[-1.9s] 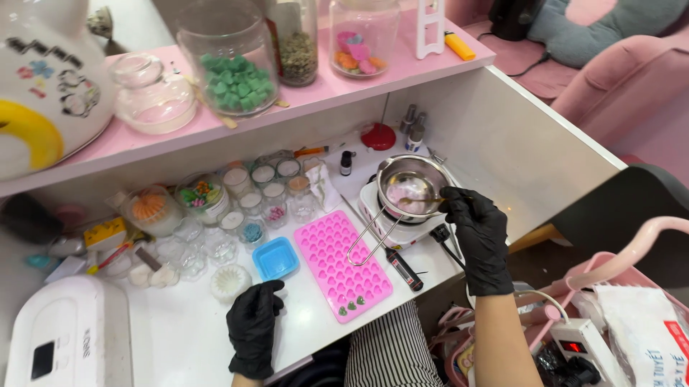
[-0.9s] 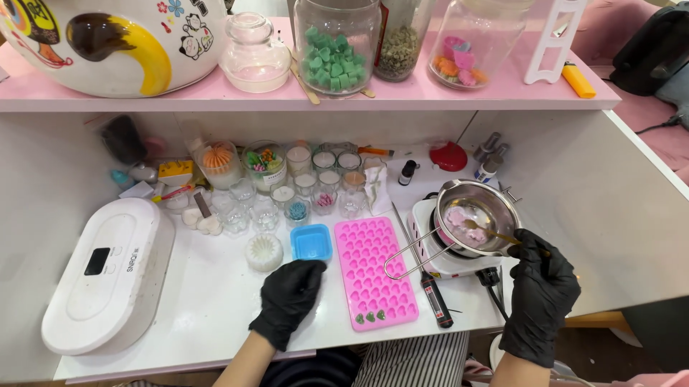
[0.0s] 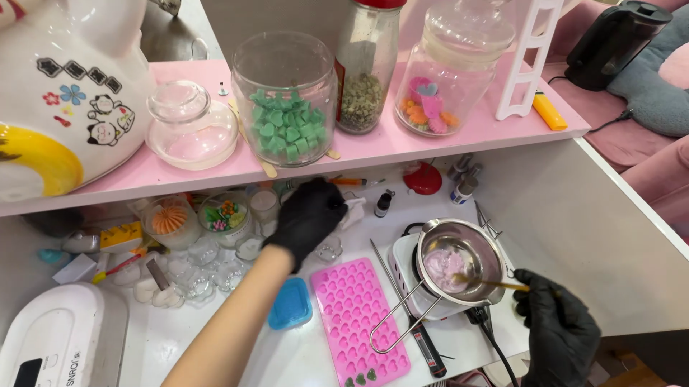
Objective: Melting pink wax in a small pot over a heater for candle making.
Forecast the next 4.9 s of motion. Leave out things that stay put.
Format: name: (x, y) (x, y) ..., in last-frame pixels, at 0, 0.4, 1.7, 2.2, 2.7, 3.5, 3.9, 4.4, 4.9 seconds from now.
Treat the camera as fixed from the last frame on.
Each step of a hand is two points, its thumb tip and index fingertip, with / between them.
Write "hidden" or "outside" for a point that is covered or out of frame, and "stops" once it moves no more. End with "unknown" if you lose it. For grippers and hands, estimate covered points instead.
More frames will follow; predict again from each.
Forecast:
gold stirring spoon: (497, 284) (497, 280) (498, 280) (483, 285) (496, 285) (476, 291) (468, 291) (461, 288) (465, 282)
crumpled white tissue: (351, 212) (145, 375) hidden hidden hidden hidden hidden hidden hidden
left hand: (341, 213)/(334, 207) outside/(79, 374) unknown
right hand: (536, 286)/(529, 274) (540, 270)/(527, 267) (511, 289)/(503, 275) (505, 307)/(495, 281) (523, 301)/(519, 278) (507, 317)/(510, 299) (493, 313)/(488, 291) (481, 313)/(478, 290) (488, 305)/(480, 284)

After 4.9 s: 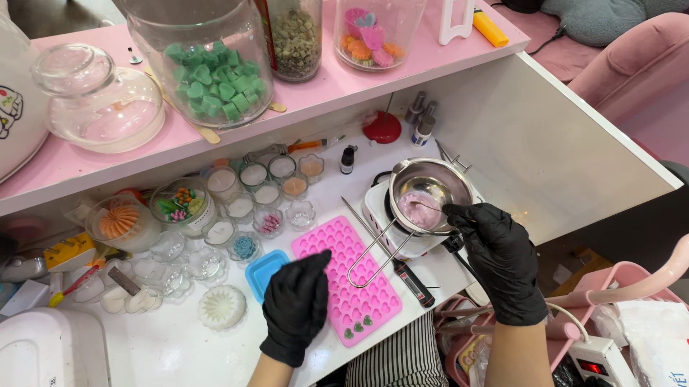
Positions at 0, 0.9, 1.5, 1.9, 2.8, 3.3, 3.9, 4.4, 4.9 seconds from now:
gold stirring spoon: (440, 211) (446, 214) (462, 209) (444, 210) (463, 209) (457, 210) (450, 215) (443, 215) (455, 207)
left hand: (324, 278)/(328, 255) (323, 298)/(330, 277) stops
right hand: (464, 227)/(454, 209) (472, 222)/(461, 206) (484, 222)/(478, 206) (468, 227)/(461, 207) (486, 220)/(475, 204) (486, 225)/(477, 208) (477, 227)/(467, 210) (471, 226)/(458, 206) (483, 217)/(472, 200)

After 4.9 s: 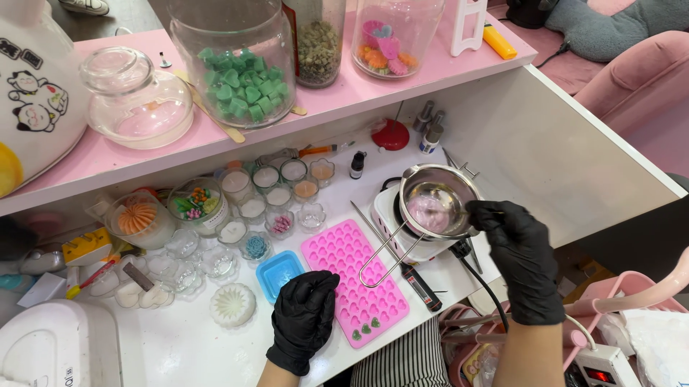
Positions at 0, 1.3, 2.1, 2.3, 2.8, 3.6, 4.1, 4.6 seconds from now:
gold stirring spoon: (463, 211) (472, 209) (442, 224) (443, 226) (450, 222) (454, 226) (452, 220) (453, 212)
right hand: (490, 220)/(479, 205) (494, 226)/(487, 203) (460, 239)/(459, 222) (456, 244)/(455, 226) (469, 247)/(466, 225) (478, 241)/(472, 225) (474, 235)/(468, 221) (479, 232)/(473, 214)

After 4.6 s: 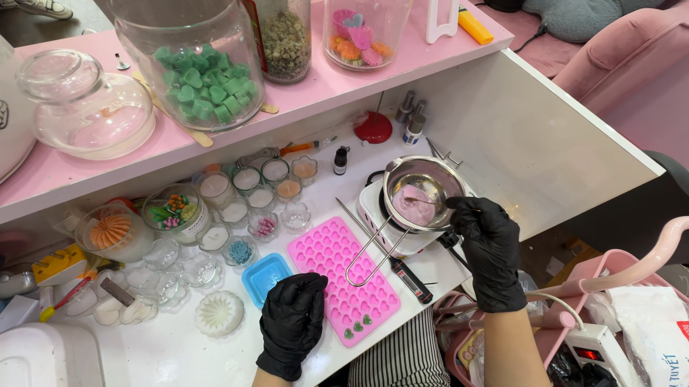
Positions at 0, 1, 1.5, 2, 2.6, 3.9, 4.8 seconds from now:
gold stirring spoon: (437, 203) (451, 195) (447, 205) (450, 207) (458, 202) (453, 203) (444, 206)
right hand: (464, 221)/(457, 204) (478, 222)/(472, 202) (480, 233)/(479, 209) (479, 219)/(474, 205) (492, 193)/(479, 191) (481, 217)/(475, 199) (461, 215)/(463, 207)

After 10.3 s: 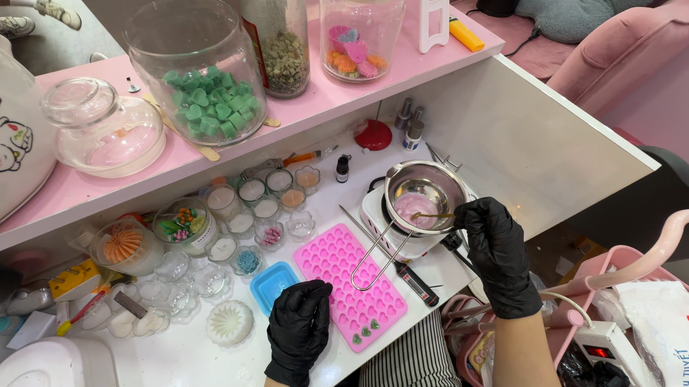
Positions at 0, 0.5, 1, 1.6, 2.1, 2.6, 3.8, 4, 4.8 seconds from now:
gold stirring spoon: (446, 216) (463, 212) (456, 201) (457, 203) (453, 195) (448, 209) (469, 209) (483, 206) (469, 198)
left hand: (323, 301)/(328, 287) (322, 301)/(327, 285) (323, 301)/(328, 285) (323, 301)/(328, 286) (361, 261)/(359, 240) (405, 265)/(396, 248) (412, 275)/(400, 250) (413, 278)/(402, 250) (406, 270)/(386, 235)
right hand: (471, 215)/(466, 211) (481, 214)/(478, 207) (489, 204)/(484, 193) (493, 178)/(478, 187) (501, 182)/(480, 184) (481, 196)/(473, 193) (506, 202)/(496, 201) (519, 200)/(510, 198) (506, 193)/(492, 189)

